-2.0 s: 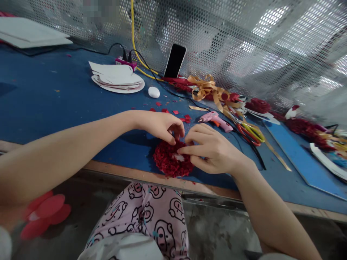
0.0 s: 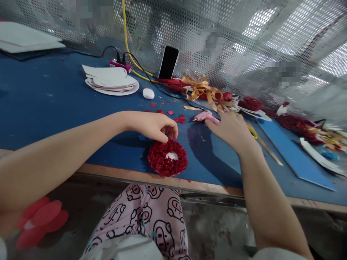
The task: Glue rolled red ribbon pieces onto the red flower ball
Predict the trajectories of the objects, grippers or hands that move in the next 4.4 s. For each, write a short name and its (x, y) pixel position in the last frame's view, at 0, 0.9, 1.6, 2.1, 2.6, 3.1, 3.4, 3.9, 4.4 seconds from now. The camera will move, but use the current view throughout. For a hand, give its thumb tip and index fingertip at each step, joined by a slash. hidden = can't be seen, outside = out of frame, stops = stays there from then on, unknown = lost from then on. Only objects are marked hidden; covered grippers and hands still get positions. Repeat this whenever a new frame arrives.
pink hot glue gun: (206, 116) (197, 124) (192, 128) (192, 126) (192, 126) (192, 127) (194, 128) (203, 120) (190, 129)
right hand: (207, 120)/(211, 116) (195, 128)/(195, 117) (196, 128)/(193, 124) (196, 126)/(195, 124) (196, 127)/(194, 125) (198, 127)/(194, 122) (198, 127)/(194, 121) (198, 126)/(200, 113) (192, 132)/(191, 121)

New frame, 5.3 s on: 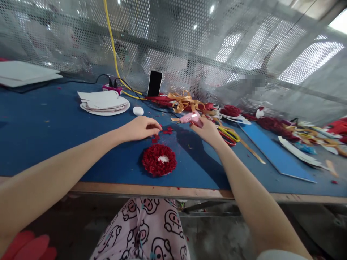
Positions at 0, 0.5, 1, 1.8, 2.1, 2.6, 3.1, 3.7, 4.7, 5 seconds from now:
pink hot glue gun: (191, 118) (187, 117) (187, 116) (182, 125) (181, 126) (182, 125) (182, 125) (182, 125) (197, 106) (188, 108)
small red ribbon piece: (160, 130) (159, 125) (159, 128) (170, 145) (170, 145) (170, 145) (169, 144) (169, 145) (170, 131) (171, 131)
left hand: (159, 132)/(160, 132) (152, 126)/(157, 126) (159, 132)/(161, 128) (166, 145)/(169, 147) (165, 146)/(169, 148) (165, 146)/(169, 149) (165, 146)/(168, 149) (165, 146)/(169, 149) (166, 130)/(166, 137) (172, 132)/(175, 127)
right hand: (191, 125)/(195, 125) (188, 125)/(191, 119) (188, 124)/(192, 118) (188, 132)/(190, 131) (187, 132)/(188, 131) (189, 131)/(186, 131) (188, 133)/(188, 129) (190, 131)/(189, 131) (194, 118)/(196, 116) (184, 120)/(185, 119)

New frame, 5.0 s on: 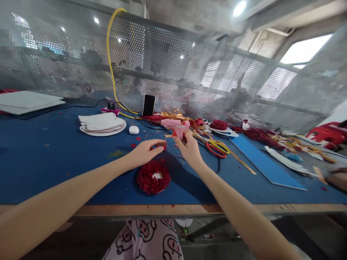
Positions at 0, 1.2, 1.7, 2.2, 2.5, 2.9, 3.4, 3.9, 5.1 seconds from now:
pink hot glue gun: (177, 126) (161, 132) stops
translucent glue stick: hidden hidden hidden hidden (219, 124) (224, 120) (184, 128) (182, 132) (178, 131)
small red ribbon piece: (163, 147) (163, 160) stops
left hand: (164, 148)/(167, 143) (165, 143)/(165, 145) (166, 143)/(167, 145) (166, 144)/(167, 145) (166, 144)/(167, 145) (166, 144)/(167, 147) (166, 144)/(166, 146) (165, 144)/(165, 150) (162, 143)/(162, 152)
right hand: (174, 137)/(176, 136) (194, 127)/(194, 127) (199, 129)/(203, 129) (208, 130)/(210, 131) (217, 123)/(215, 125) (218, 106)/(213, 108) (186, 130)/(181, 124) (185, 133)/(182, 131) (183, 135)/(179, 130)

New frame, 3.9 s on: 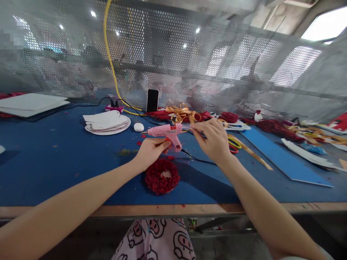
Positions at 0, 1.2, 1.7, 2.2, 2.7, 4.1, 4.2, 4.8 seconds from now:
pink hot glue gun: (168, 131) (166, 130) (165, 127) (165, 130) (165, 130) (164, 129) (160, 128) (182, 118)
translucent glue stick: (190, 129) (186, 127) (187, 127) (188, 129) (188, 129) (187, 128) (201, 122) (213, 120)
left hand: (172, 142)/(172, 148) (169, 141)/(169, 149) (168, 136)/(170, 135) (173, 140)/(172, 138) (172, 140)/(172, 140) (171, 138)/(170, 139) (170, 137)/(168, 137) (172, 147)/(175, 145)
right hand: (193, 130)/(190, 127) (191, 131)/(186, 127) (191, 132)/(186, 128) (191, 131)/(187, 126) (193, 130)/(186, 127) (188, 136)/(187, 131) (185, 140)/(188, 140) (188, 129)/(186, 129)

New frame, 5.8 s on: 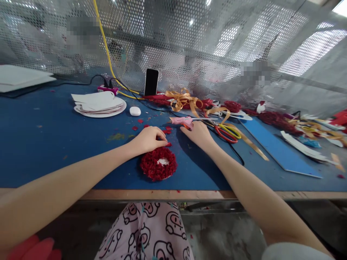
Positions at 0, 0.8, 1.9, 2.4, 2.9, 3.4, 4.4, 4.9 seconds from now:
small red ribbon piece: (169, 144) (168, 145) (173, 133) (170, 136) (168, 130) (168, 129) (169, 128) (168, 132)
left hand: (168, 143)/(167, 145) (163, 130)/(162, 135) (163, 126)/(162, 135) (168, 133)/(168, 136) (166, 128)/(167, 129) (167, 126)/(168, 127) (172, 130)/(171, 129) (167, 134)/(169, 136)
right hand: (181, 127)/(187, 130) (173, 146)/(171, 147) (177, 134)/(176, 135) (174, 137)/(173, 139) (171, 134)/(171, 131) (172, 131)/(170, 130) (174, 131)/(171, 131) (171, 134)/(170, 135)

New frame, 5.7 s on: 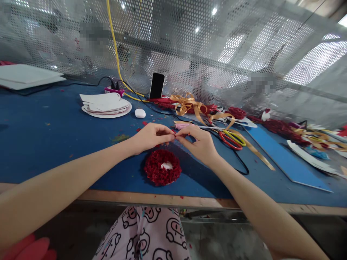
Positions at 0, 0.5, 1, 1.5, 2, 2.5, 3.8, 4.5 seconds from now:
pink hot glue gun: (184, 126) (184, 126) (184, 126) (184, 126) (184, 126) (184, 126) (186, 125) (194, 116)
translucent glue stick: (210, 128) (210, 128) (210, 128) (210, 128) (210, 128) (210, 128) (217, 127) (210, 109)
small red ribbon piece: (175, 135) (173, 141) (175, 137) (175, 134) (175, 134) (173, 134) (172, 132) (161, 121)
left hand: (176, 138)/(175, 139) (173, 144)/(172, 145) (174, 139)/(172, 142) (176, 135)/(174, 138) (178, 137)/(176, 139) (173, 136)/(172, 137) (172, 131)/(169, 131) (161, 125)/(160, 127)
right hand: (178, 138)/(176, 137) (176, 142)/(174, 143) (175, 140)/(173, 137) (179, 136)/(177, 136) (178, 135)/(177, 136) (174, 141)/(174, 134) (193, 121)/(188, 133) (194, 125)/(198, 120)

